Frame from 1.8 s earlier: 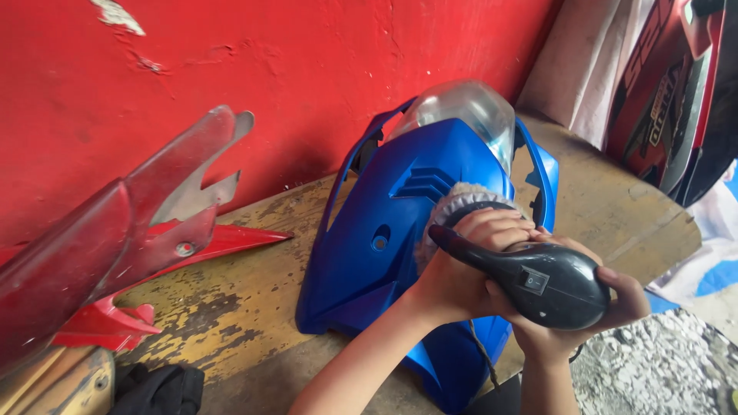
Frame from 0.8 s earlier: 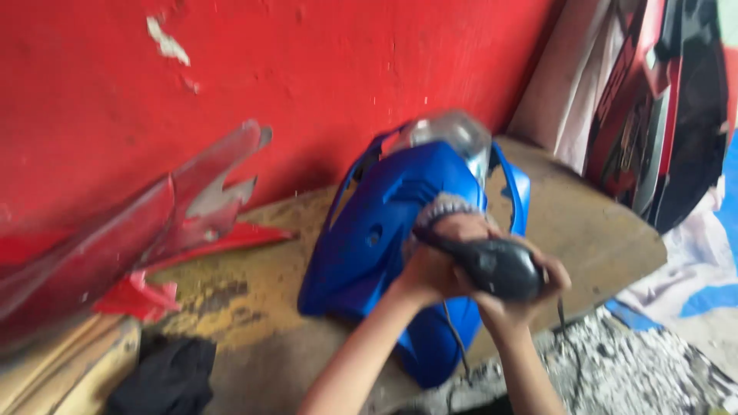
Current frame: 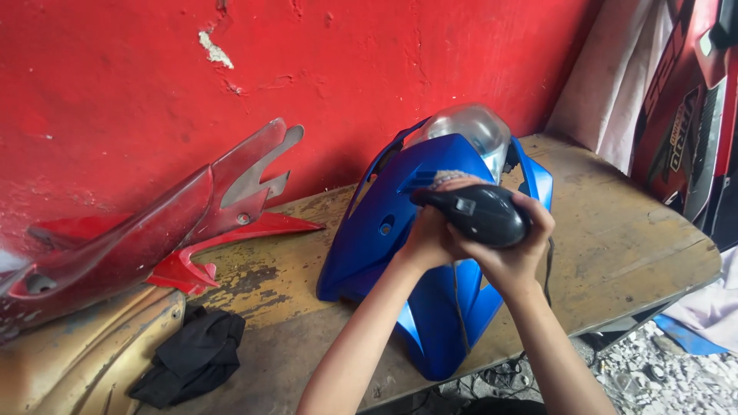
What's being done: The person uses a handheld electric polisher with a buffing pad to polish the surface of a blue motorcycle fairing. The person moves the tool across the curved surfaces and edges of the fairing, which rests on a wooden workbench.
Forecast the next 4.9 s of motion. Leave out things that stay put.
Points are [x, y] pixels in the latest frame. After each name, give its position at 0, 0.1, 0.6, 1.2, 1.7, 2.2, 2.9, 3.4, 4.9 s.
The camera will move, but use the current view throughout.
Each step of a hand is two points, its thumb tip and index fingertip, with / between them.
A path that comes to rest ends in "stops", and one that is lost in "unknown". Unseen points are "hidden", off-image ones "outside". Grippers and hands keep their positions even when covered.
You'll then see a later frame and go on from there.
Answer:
black electric polisher with buffing pad: [475, 210] [470, 202] [478, 194] [465, 178] [482, 172] [503, 167] [491, 160] [460, 154] [371, 177]
left hand: [489, 237]/[483, 191] [490, 229]/[481, 184] [491, 218]/[485, 173] [481, 207]/[478, 159] [488, 205]/[489, 157] [507, 201]/[511, 146] [497, 189]/[498, 130] [466, 186]/[461, 129] [393, 209]/[379, 159]
right hand: [455, 232]/[523, 201] [452, 227]/[516, 193] [452, 220]/[519, 188] [452, 207]/[520, 175] [467, 195]/[535, 174] [492, 186]/[567, 171] [478, 176]/[547, 160] [438, 174]/[499, 147] [358, 204]/[381, 162]

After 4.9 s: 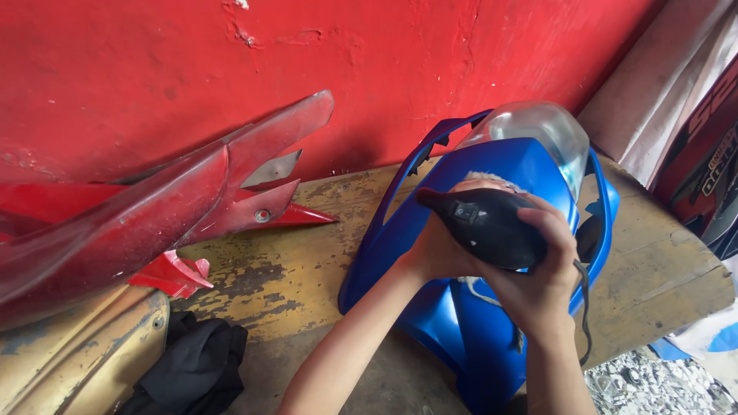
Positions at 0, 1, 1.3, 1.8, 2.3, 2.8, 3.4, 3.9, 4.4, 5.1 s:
black electric polisher with buffing pad: [490, 221] [466, 276] [458, 271] [472, 292] [478, 300] [495, 291] [474, 316] [505, 341] [555, 354] [562, 385]
left hand: [512, 263]/[500, 198] [491, 300]/[474, 243] [482, 297]/[466, 242] [497, 319]/[481, 265] [507, 335]/[477, 273] [527, 348]/[497, 266] [502, 365]/[483, 289] [521, 380]/[511, 320] [571, 387]/[572, 335] [586, 408]/[574, 370]
right hand: [463, 250]/[530, 213] [444, 305]/[508, 277] [437, 298]/[496, 276] [449, 322]/[513, 303] [479, 364]/[538, 352] [466, 337]/[511, 253] [457, 337]/[492, 288] [480, 358]/[519, 317] [534, 354]/[577, 330] [561, 383]/[577, 357]

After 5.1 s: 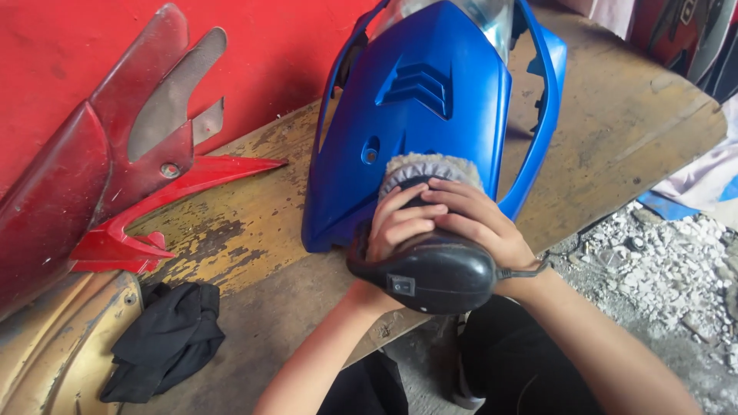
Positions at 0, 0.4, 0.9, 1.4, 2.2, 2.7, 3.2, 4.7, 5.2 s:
black electric polisher with buffing pad: [434, 248] [489, 237] [525, 267] [523, 284] [652, 276] [673, 289] [647, 274] [447, 214] [383, 211]
blue motorcycle fairing with headlight: [417, 124] [417, 124] [417, 124] [417, 124] [417, 124] [416, 149] [436, 151] [429, 137] [429, 137]
left hand: [459, 262]/[436, 229] [505, 256]/[495, 221] [543, 298]/[557, 249] [542, 324]/[563, 272] [518, 282]/[521, 245] [507, 243]/[515, 207] [482, 272]/[485, 242] [479, 262]/[457, 192] [419, 257]/[386, 185]
right hand: [439, 248]/[441, 218] [485, 241]/[502, 212] [521, 256]/[534, 243] [517, 276]/[530, 249] [618, 281]/[671, 263] [656, 302]/[718, 288] [630, 291]/[694, 276] [439, 215]/[463, 183] [379, 217]/[388, 180]

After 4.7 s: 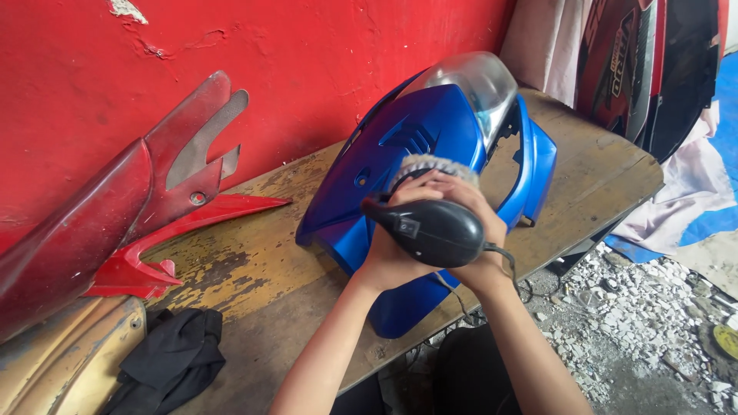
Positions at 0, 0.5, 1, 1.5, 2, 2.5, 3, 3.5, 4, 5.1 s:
black electric polisher with buffing pad: [436, 219] [383, 218] [358, 196] [343, 205] [343, 222] [338, 231] [367, 256] [377, 296] [409, 317] [435, 329]
left hand: [465, 261]/[443, 199] [415, 257]/[385, 196] [381, 239]/[358, 176] [367, 243]/[340, 186] [367, 260]/[337, 201] [364, 265]/[330, 209] [390, 289]/[359, 233] [398, 318]/[367, 286] [407, 338]/[394, 323] [426, 355]/[414, 337]
right hand: [430, 222]/[447, 192] [380, 224]/[388, 191] [357, 207]/[365, 171] [349, 207]/[346, 175] [344, 227]/[344, 195] [338, 235]/[337, 205] [367, 257]/[369, 232] [379, 306]/[374, 279] [413, 326]/[410, 314] [443, 347]/[437, 331]

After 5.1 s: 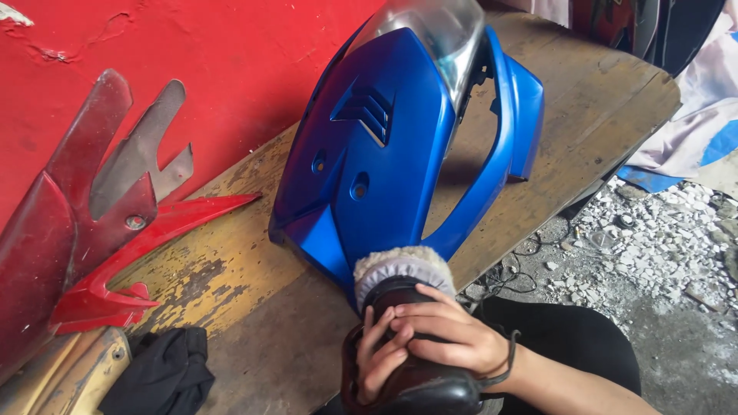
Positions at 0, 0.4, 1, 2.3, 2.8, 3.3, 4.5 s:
black electric polisher with buffing pad: [413, 340] [398, 333] [375, 338] [364, 345] [390, 308] [454, 276] [528, 240]
left hand: [406, 369]/[392, 350] [396, 366]/[377, 340] [391, 357]/[367, 345] [393, 362]/[365, 349] [413, 326]/[385, 309] [481, 306]/[458, 272] [569, 290]/[558, 232]
right hand: [422, 363]/[411, 348] [410, 353]/[395, 336] [386, 353]/[371, 333] [386, 355]/[370, 335] [404, 316]/[401, 294] [463, 281]/[470, 259] [539, 243]/[553, 227]

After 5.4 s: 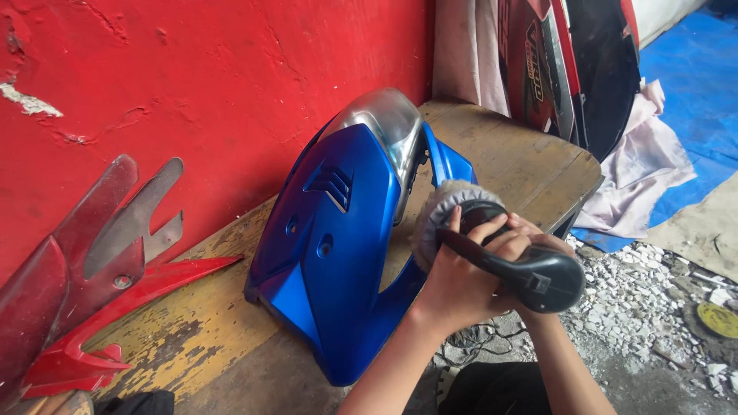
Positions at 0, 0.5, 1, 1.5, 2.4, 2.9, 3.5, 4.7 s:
black electric polisher with buffing pad: [502, 251] [484, 255] [460, 261] [509, 241] [550, 153] [544, 109] [545, 92] [562, 170]
left hand: [528, 297]/[523, 237] [507, 298]/[498, 231] [477, 302]/[469, 234] [540, 273]/[542, 223] [607, 181]/[588, 151] [593, 136]/[553, 116] [579, 120]/[563, 79] [588, 211]/[606, 162]
right hand: [501, 256]/[530, 236] [478, 258]/[500, 234] [454, 257]/[482, 231] [512, 216]/[521, 200] [574, 170]/[579, 153] [558, 115]/[563, 102] [547, 113]/[563, 93] [572, 189]/[581, 178]

